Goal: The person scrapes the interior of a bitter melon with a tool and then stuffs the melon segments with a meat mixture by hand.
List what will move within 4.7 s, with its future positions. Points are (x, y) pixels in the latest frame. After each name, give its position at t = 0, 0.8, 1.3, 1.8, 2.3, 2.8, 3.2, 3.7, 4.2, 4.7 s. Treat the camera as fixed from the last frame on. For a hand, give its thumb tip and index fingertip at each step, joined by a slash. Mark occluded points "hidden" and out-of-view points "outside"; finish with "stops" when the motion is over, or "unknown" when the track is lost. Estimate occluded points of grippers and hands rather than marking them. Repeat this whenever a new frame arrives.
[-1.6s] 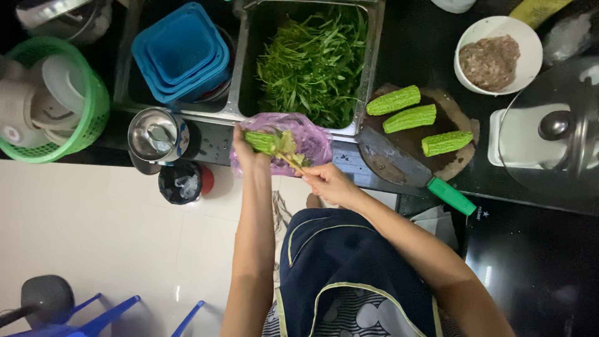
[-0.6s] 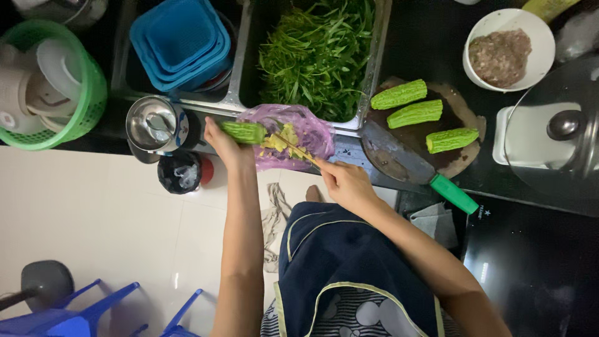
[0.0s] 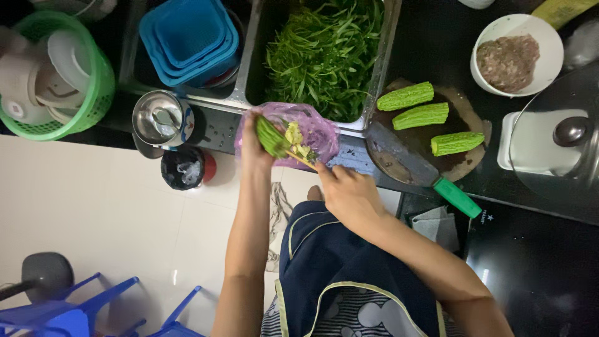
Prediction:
hollow green bitter melon segment: (271, 138) (297, 146) (300, 151) (297, 151) (303, 151) (285, 150) (284, 145) (298, 154) (309, 144) (284, 136)
wooden chopstick: (299, 159) (315, 165) (316, 168) (313, 169) (325, 169) (315, 175) (319, 168) (318, 173) (335, 167) (328, 164)
left hand: (251, 112)/(261, 112) (272, 124)/(278, 124) (274, 126)/(277, 125) (267, 126)/(270, 126) (274, 127)/(277, 124) (270, 120)/(277, 125) (261, 117)/(272, 121) (274, 126)/(285, 130) (304, 131)/(294, 124) (271, 118)/(281, 120)
right hand: (326, 184)/(319, 165) (318, 179)/(314, 173) (324, 184)/(325, 169) (322, 181)/(320, 178) (331, 171)/(330, 173) (335, 186)/(333, 187) (336, 186)/(335, 186) (328, 179)/(328, 181) (340, 176)/(336, 180) (351, 186)/(350, 179)

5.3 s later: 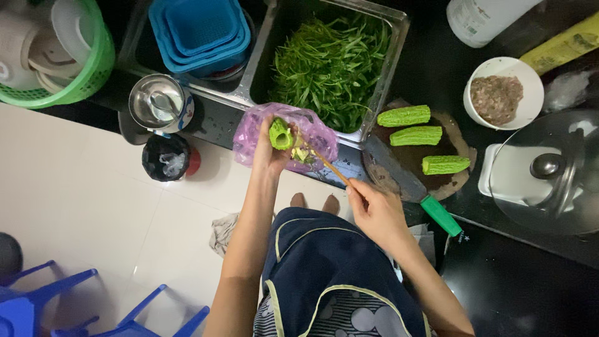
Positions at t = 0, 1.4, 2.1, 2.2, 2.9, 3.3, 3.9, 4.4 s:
hollow green bitter melon segment: (281, 135) (282, 143) (284, 146) (280, 141) (262, 126) (259, 131) (273, 143) (270, 126)
wooden chopstick: (329, 166) (323, 170) (322, 171) (322, 166) (322, 156) (309, 167) (304, 164) (308, 152)
left hand: (268, 114)/(281, 119) (293, 154)/(304, 140) (292, 163)/(304, 146) (289, 155)/(298, 136) (261, 117)/(249, 109) (247, 114)/(261, 117) (267, 128)/(253, 127) (268, 116)/(244, 107)
right hand: (350, 191)/(349, 183) (349, 187)/(336, 171) (339, 187)/(327, 176) (341, 183)/(329, 177) (343, 180)/(341, 167) (341, 196)/(333, 175) (326, 184)/(317, 162) (330, 172)/(317, 159)

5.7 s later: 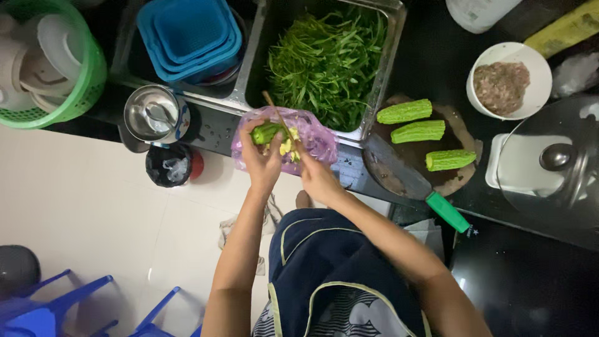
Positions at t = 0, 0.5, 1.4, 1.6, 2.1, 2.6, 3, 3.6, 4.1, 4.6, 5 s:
hollow green bitter melon segment: (267, 133) (262, 135) (268, 147) (276, 152) (265, 145) (288, 153) (245, 144) (238, 167) (247, 176) (246, 177) (269, 178)
wooden chopstick: (285, 125) (294, 124) (304, 140) (312, 142) (311, 179) (312, 177) (375, 147) (442, 114) (437, 116) (438, 124) (438, 124)
pink plastic bag: (285, 139) (285, 139) (285, 139) (285, 139) (285, 139) (285, 139) (285, 139) (285, 139) (285, 139) (285, 139) (267, 138)
left hand: (278, 136)/(262, 123) (274, 137)/(257, 125) (251, 133)/(266, 129) (259, 136)/(276, 132) (244, 134)/(256, 132) (280, 139)/(275, 131) (235, 136)/(222, 136) (230, 158)/(230, 155) (242, 165)/(242, 160) (241, 165)/(243, 161) (265, 165)/(270, 159)
right hand: (308, 161)/(305, 133) (301, 155)/(301, 123) (323, 176)/(319, 157) (328, 180)/(324, 160) (340, 203)/(334, 187) (323, 186)/(317, 177) (384, 172)/(382, 164) (459, 141)/(459, 127) (451, 136)/(453, 127) (345, 181)/(350, 134) (277, 177)/(284, 118)

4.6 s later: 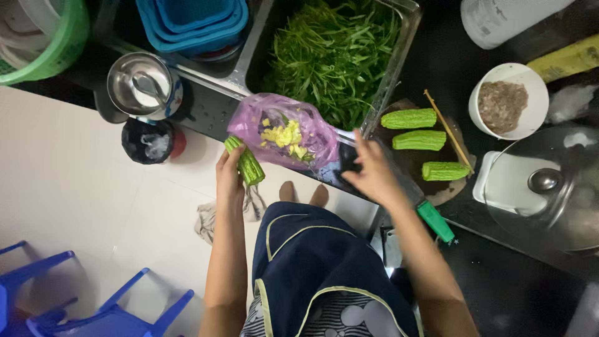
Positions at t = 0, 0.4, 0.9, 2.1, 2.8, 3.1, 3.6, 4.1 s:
hollow green bitter melon segment: (244, 161) (268, 165) (265, 163) (283, 217) (283, 181) (314, 164) (334, 141) (301, 147)
pink plastic bag: (284, 132) (276, 123) (369, 124) (178, 160) stops
green-handled knife: (413, 194) (413, 194) (413, 194) (413, 194) (413, 194) (413, 194) (413, 194) (375, 154)
left hand: (241, 148)/(243, 144) (266, 151)/(271, 145) (264, 149)/(272, 145) (277, 205)/(281, 202) (277, 169)/(282, 163) (315, 146)/(322, 145) (334, 126)/(337, 126) (300, 129)/(305, 129)
right hand: (345, 177)/(357, 131) (277, 165)/(293, 105) (377, 134)/(377, 123) (355, 109)/(358, 94) (320, 173)/(314, 170) (369, 151)/(362, 148) (404, 158)/(402, 152) (407, 186)/(415, 163)

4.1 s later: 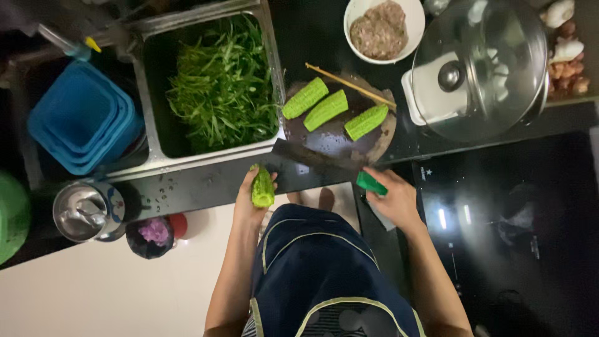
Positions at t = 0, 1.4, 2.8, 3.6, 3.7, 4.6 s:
hollow green bitter melon segment: (262, 186) (283, 200) (318, 200) (302, 200) (301, 199) (290, 207)
wooden chopstick: (351, 84) (401, 136) (388, 62) stops
green-handled knife: (337, 166) (371, 78) stops
green bitter melon segment: (366, 123) (366, 123) (410, 187) (404, 131) (402, 131) (396, 130)
white bowl of minced meat: (384, 25) (384, 25) (384, 25) (384, 25) (384, 25) (441, 83)
left hand: (254, 170)/(261, 168) (280, 183)/(287, 182) (318, 182)/(322, 180) (299, 182)/(302, 181) (297, 183)/(301, 182) (285, 188)/(292, 186)
right hand: (372, 191)/(371, 166) (423, 160)/(423, 157) (415, 204)/(416, 174) (400, 143)/(417, 127) (403, 149)/(418, 127) (433, 114)/(430, 108)

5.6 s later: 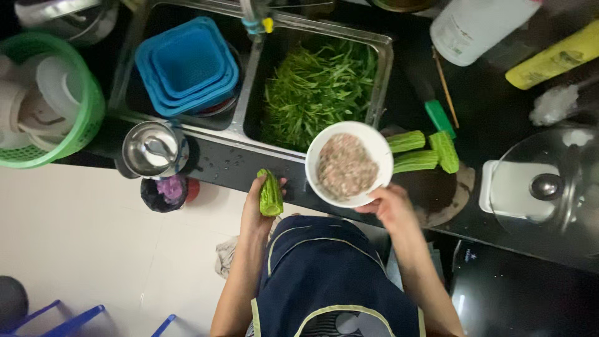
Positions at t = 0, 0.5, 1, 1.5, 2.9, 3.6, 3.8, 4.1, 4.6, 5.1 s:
hollow green bitter melon segment: (270, 193) (263, 187) (273, 173) (274, 171) (287, 170) (282, 171) (278, 168) (287, 171) stops
white bowl of minced meat: (349, 164) (315, 165) (284, 172) stops
small lump of minced meat: hidden hidden hidden (314, 171) (301, 178) (301, 182) (288, 176) (294, 182) hidden hidden
left hand: (263, 176)/(272, 175) (256, 171)/(266, 171) (265, 156)/(274, 156) (263, 155)/(271, 154) (270, 157)/(284, 153) (268, 158)/(274, 158) (264, 157)/(270, 158) (272, 157)/(276, 155) (277, 159)/(281, 153) (275, 158)/(273, 154)
right hand: (373, 189)/(365, 178) (341, 192)/(335, 186) (351, 188)/(359, 178) (327, 192)/(315, 165) (301, 192)/(308, 168) (302, 185)/(305, 177) (302, 194)/(295, 178) (302, 200)/(291, 180) (304, 201)/(304, 193) (311, 203)/(307, 188)

